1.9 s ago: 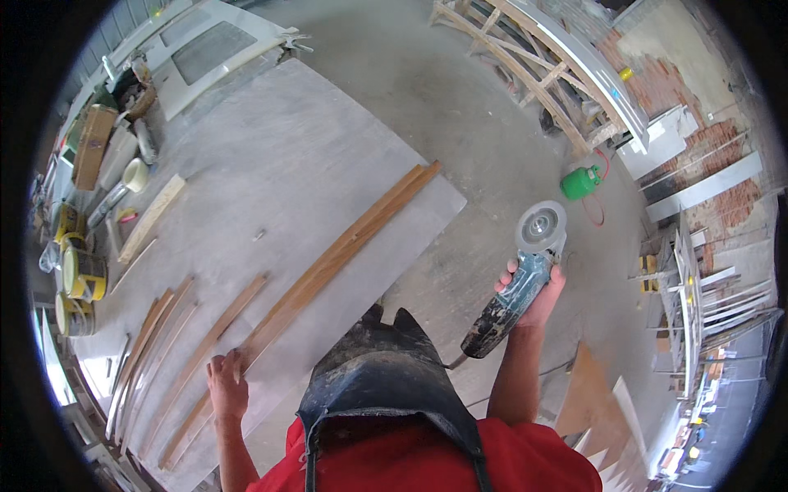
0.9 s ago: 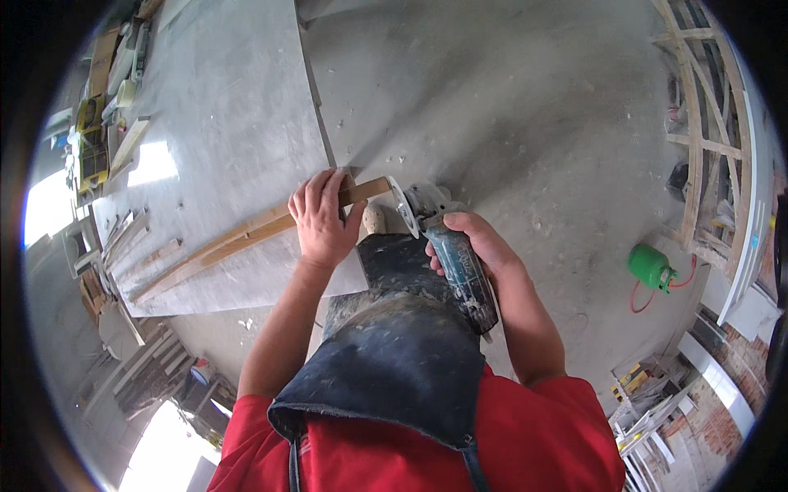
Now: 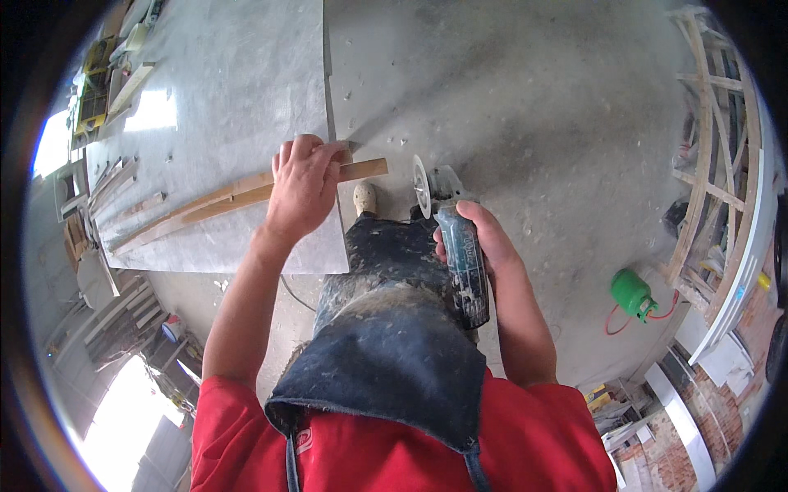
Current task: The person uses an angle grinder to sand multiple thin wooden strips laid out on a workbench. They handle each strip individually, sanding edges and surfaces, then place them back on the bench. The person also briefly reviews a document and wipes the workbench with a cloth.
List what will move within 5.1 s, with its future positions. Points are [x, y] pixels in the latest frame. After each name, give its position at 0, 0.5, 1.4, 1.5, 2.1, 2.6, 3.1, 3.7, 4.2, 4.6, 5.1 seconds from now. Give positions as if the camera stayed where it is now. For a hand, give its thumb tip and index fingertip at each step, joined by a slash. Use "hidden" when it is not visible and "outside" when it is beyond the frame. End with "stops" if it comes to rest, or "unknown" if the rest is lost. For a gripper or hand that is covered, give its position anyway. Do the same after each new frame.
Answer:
blue angle grinder: [457, 241] [459, 238] [481, 233] [511, 205] [357, 7] outside outside [246, 17] [240, 9] stops
long thin wooden strip: [218, 194] [235, 190] [200, 205] stops
left hand: [333, 168]/[338, 146] [378, 152]/[381, 148] [376, 179]/[376, 144] [345, 207]/[336, 167] [393, 338]/[392, 336] [452, 356]/[459, 333] [439, 337]/[460, 318] [457, 348]/[454, 340] [413, 398]/[403, 368] [407, 430]/[399, 410] [326, 451]/[318, 429]
right hand: [461, 201]/[442, 221] [467, 193]/[442, 214] [491, 192]/[470, 203] [538, 177]/[501, 180] [370, 16]/[364, 15] outside/[305, 5] [355, 8]/outside [290, 42]/[259, 21] [309, 270]/[287, 262] [325, 380]/[312, 379] [274, 377]/[266, 375]

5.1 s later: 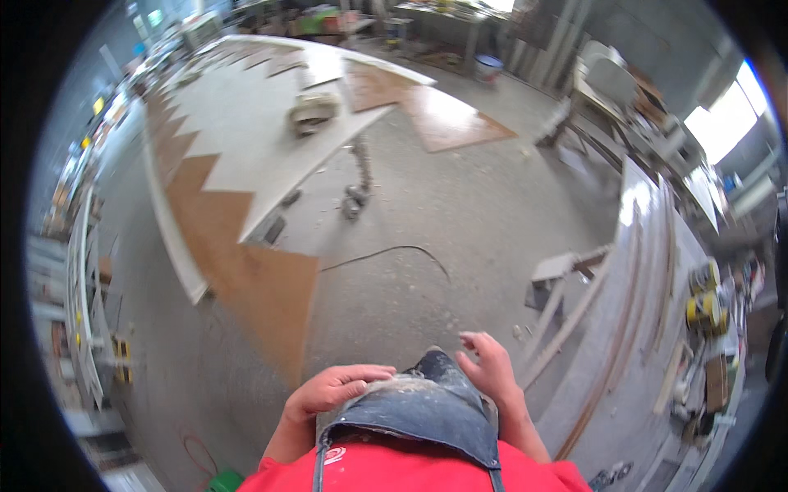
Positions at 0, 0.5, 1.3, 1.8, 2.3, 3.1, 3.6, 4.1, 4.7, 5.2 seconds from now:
left hand: [368, 391]/[389, 381] [458, 227]/[458, 226] [497, 119]/[487, 122] [488, 128]/[474, 134] [416, 75]/[409, 81] [327, 60]/[332, 68] [296, 62]/[298, 66] [245, 36]/[245, 39] [205, 61]/[201, 68] [203, 41]/[203, 44]
right hand: [459, 354]/[464, 338] [537, 256]/[537, 245] [563, 118]/[563, 125] [514, 76]/[515, 80] [444, 42]/[448, 47] [346, 31]/[350, 33] [310, 33]/[316, 34] [261, 32]/[263, 33] [236, 34]/[238, 35] [215, 38]/[214, 40]

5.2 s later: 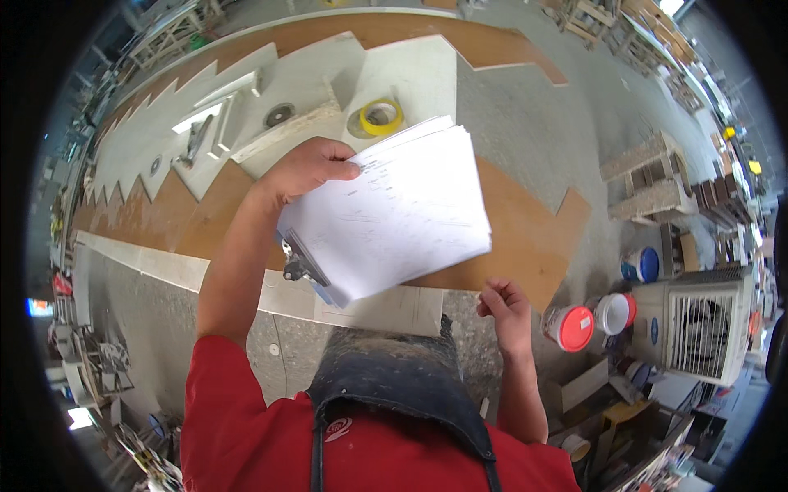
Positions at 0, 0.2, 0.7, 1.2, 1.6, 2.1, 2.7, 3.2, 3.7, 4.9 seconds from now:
blue clipboard with papers: [384, 212] [401, 209] [347, 202] [378, 186] [376, 182] [380, 184] [383, 185] [388, 184] [393, 182] [394, 178]
left hand: [355, 173]/[354, 176] [360, 159]/[364, 159] [319, 129]/[333, 124] [288, 209]/[305, 163] [327, 229]/[343, 180] [333, 217]/[354, 162] [341, 230]/[367, 178] [345, 267]/[374, 224] [349, 285]/[379, 245] [352, 288]/[379, 251]
right hand: [484, 292]/[482, 284] [472, 286]/[473, 256] [383, 294]/[407, 241] [386, 276]/[411, 228] [382, 277]/[407, 227] [383, 285]/[409, 233] [383, 283]/[412, 235] [385, 279]/[413, 234] [385, 283]/[410, 237] [384, 272]/[405, 235]

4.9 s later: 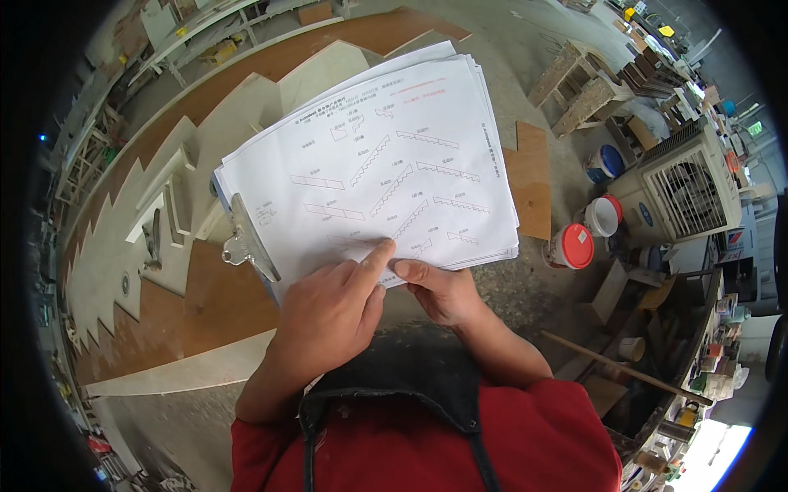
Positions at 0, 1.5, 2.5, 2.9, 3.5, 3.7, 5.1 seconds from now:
blue clipboard with papers: [369, 172] [368, 174] [343, 176] [306, 190] [298, 195] [298, 193] [318, 221]
left hand: [378, 291]/[389, 242] [378, 287]/[384, 241] [388, 255]/[393, 201] [362, 247]/[355, 193] [352, 246]/[345, 196] [352, 270]/[344, 224] [334, 259]/[327, 213]
right hand: [399, 263]/[401, 222] [395, 269]/[391, 228] [380, 258]/[372, 221] [365, 251]/[350, 222] [360, 256]/[342, 230] [362, 258]/[346, 234] [360, 189]/[346, 189]

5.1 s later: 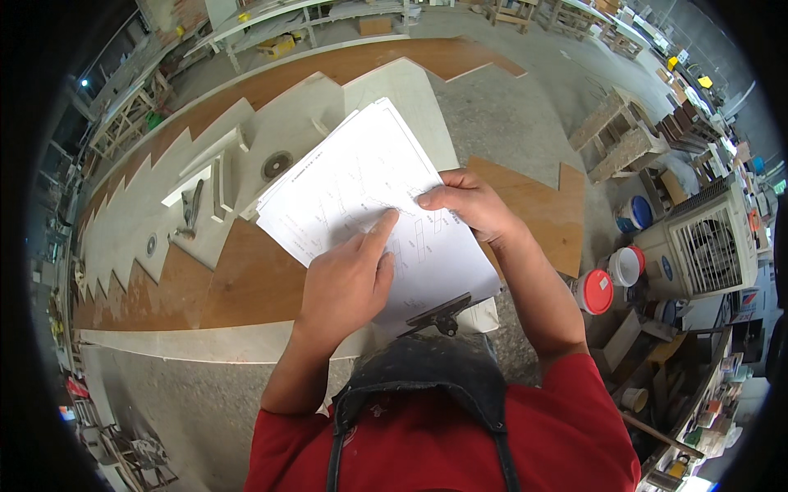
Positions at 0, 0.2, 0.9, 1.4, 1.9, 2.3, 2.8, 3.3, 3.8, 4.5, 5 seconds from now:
blue clipboard with papers: [379, 221] [378, 223] [382, 224] [379, 229] [377, 229] [371, 229] [318, 270] [309, 351] [275, 367] [244, 434] [202, 453]
left hand: [388, 259]/[390, 216] [387, 258]/[389, 215] [333, 276]/[325, 245] [332, 287]/[335, 269] [329, 284]/[338, 266] [324, 286]/[331, 267] [290, 357]/[285, 333] [313, 443]/[305, 422] [264, 467]/[257, 451] outside outside/[172, 488]
right hand: [424, 199]/[408, 197] [421, 199]/[407, 196] [423, 195]/[411, 192] [412, 200]/[402, 196] [410, 201]/[401, 195] [406, 196]/[406, 189] [369, 249]/[348, 245] [371, 303]/[354, 304] [284, 362]/[275, 364] [190, 441]/[193, 442] [141, 435]/[145, 439]

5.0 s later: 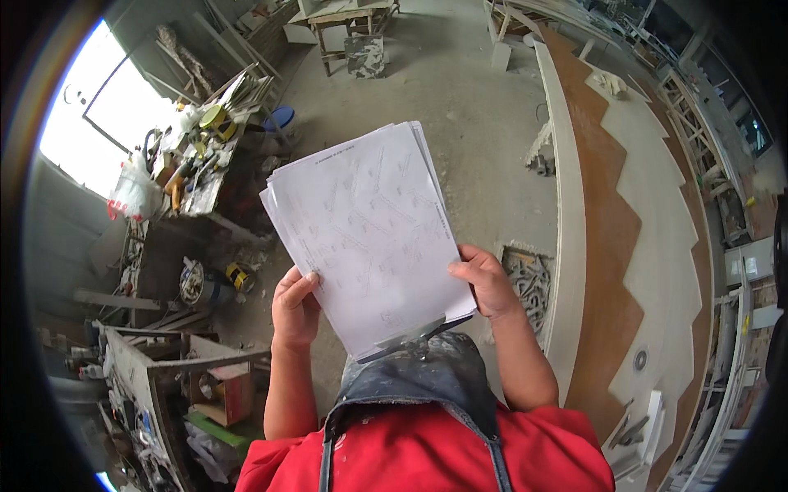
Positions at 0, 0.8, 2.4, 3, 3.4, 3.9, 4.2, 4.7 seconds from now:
blue clipboard with papers: [369, 240] [421, 85] [619, 104] stops
left hand: [312, 275]/[324, 258] [387, 58]/[400, 59] [489, 14]/[490, 19] [493, 10]/[494, 8] [491, 12]/[492, 11] outside outside [486, 3]/[484, 1]
right hand: [452, 266]/[435, 250] [619, 137]/[651, 173] [613, 112]/[611, 114] [560, 47]/[560, 48] [537, 20]/[539, 22] [530, 13]/[529, 16] [535, 11]/[534, 12] outside

